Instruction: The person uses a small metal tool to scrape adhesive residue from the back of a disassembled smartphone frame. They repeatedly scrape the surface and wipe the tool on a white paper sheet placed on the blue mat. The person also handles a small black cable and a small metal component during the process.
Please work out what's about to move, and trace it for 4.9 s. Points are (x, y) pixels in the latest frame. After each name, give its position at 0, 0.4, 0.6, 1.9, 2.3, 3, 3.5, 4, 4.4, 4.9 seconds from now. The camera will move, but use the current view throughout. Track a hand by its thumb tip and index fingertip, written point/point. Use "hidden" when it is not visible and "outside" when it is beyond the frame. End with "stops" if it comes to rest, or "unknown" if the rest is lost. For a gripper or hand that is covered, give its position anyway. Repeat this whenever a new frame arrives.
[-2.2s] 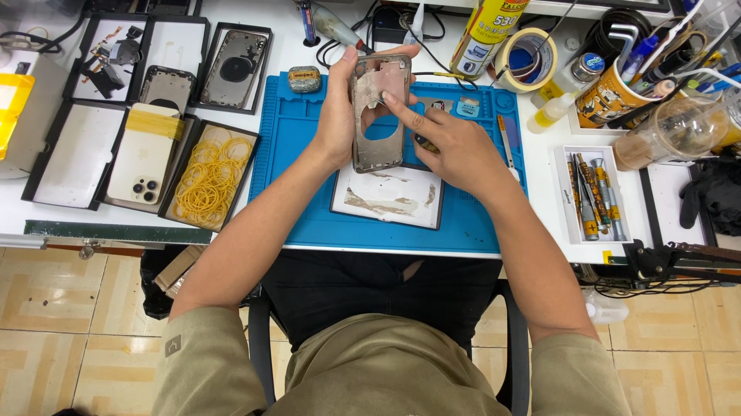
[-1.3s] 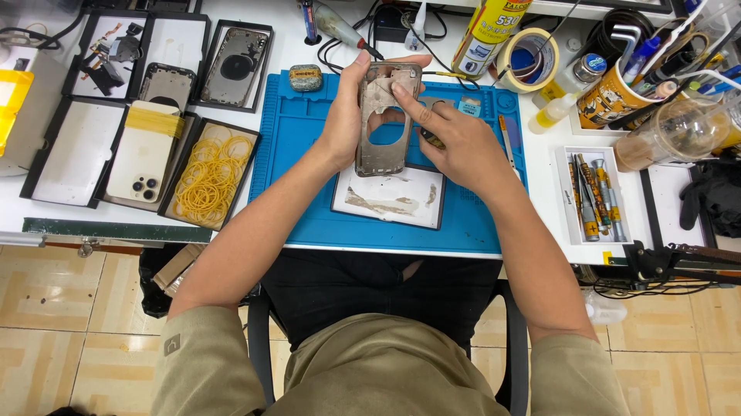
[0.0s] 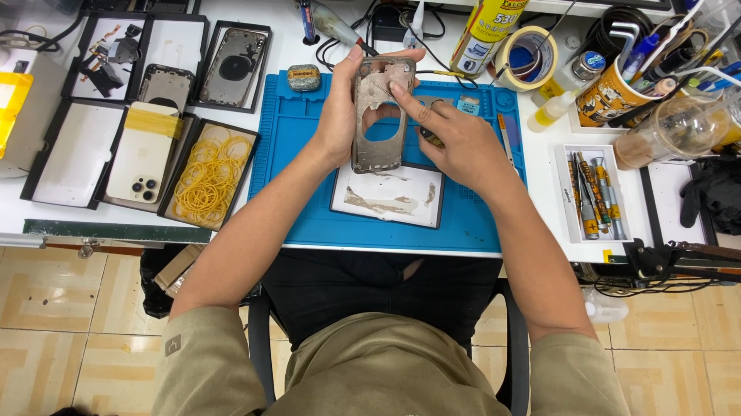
metal smartphone frame with round cutout: (381, 114) (376, 111) (374, 109) (369, 104) (368, 104) (372, 108) (373, 109) (376, 111) (351, 93) (436, 84)
black and gold electric glue removal tool: (431, 136) (433, 135) (433, 134) (433, 136) (432, 136) (430, 138) (427, 139) (426, 139) (455, 137) (490, 129)
left hand: (357, 50)/(418, 52) (349, 42)/(413, 46) (347, 41)/(408, 43) (337, 37)/(403, 37) (337, 38)/(403, 36) (343, 42)/(406, 42) (343, 42)/(408, 43) (346, 44)/(410, 47) (309, 45)/(355, 40) (390, 92)/(406, 70)
right hand: (422, 133)/(398, 91) (424, 130)/(400, 88) (424, 130)/(401, 87) (423, 134)/(399, 92) (423, 133)/(400, 91) (422, 135)/(395, 92) (420, 137)/(393, 95) (418, 137)/(390, 97) (422, 117)/(435, 61) (466, 94)/(485, 76)

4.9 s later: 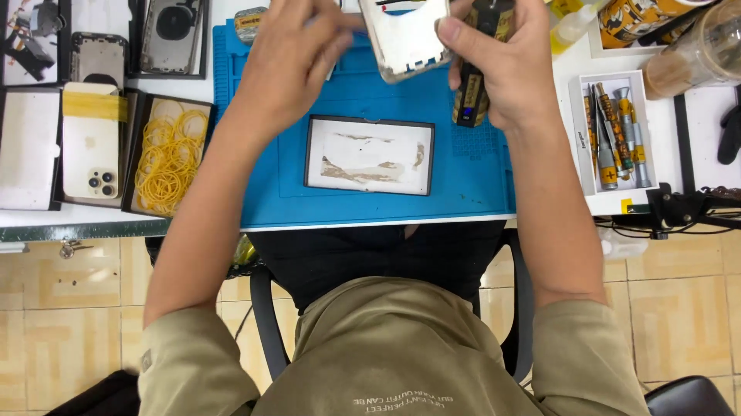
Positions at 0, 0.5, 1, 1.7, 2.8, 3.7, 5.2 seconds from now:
metal smartphone frame with round cutout: (403, 17) (424, 21) (427, 22) (408, 45) (391, 65) (391, 72) (389, 75)
black and gold electric glue removal tool: (477, 72) (485, 72) (488, 71) (470, 80) (473, 69) (446, 81) (448, 135)
left hand: (342, 36)/(360, 2) (362, 81)/(409, 83) (352, 71)/(396, 66) (151, 285)/(145, 304) (258, 128)/(274, 101) (103, 275)/(102, 264) (274, 176)/(233, 154)
right hand: (442, 27)/outside (467, 8)/outside (466, 8)/outside (438, 24)/(459, 1) (427, 63)/(422, 26) (420, 102)/(396, 46) (398, 154)/(366, 112)

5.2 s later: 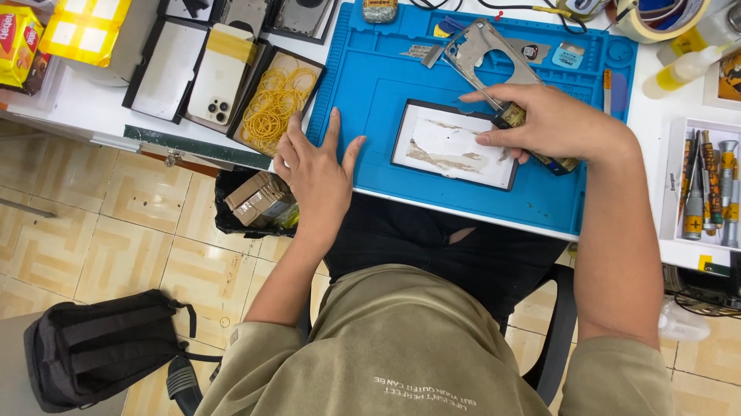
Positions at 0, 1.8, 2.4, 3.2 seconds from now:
black and gold electric glue removal tool: (535, 136) (563, 98) (575, 98) (552, 96)
right hand: (481, 143)/(461, 100) (527, 49)/(521, 28) (538, 46)/(530, 28) (517, 49)/(509, 29)

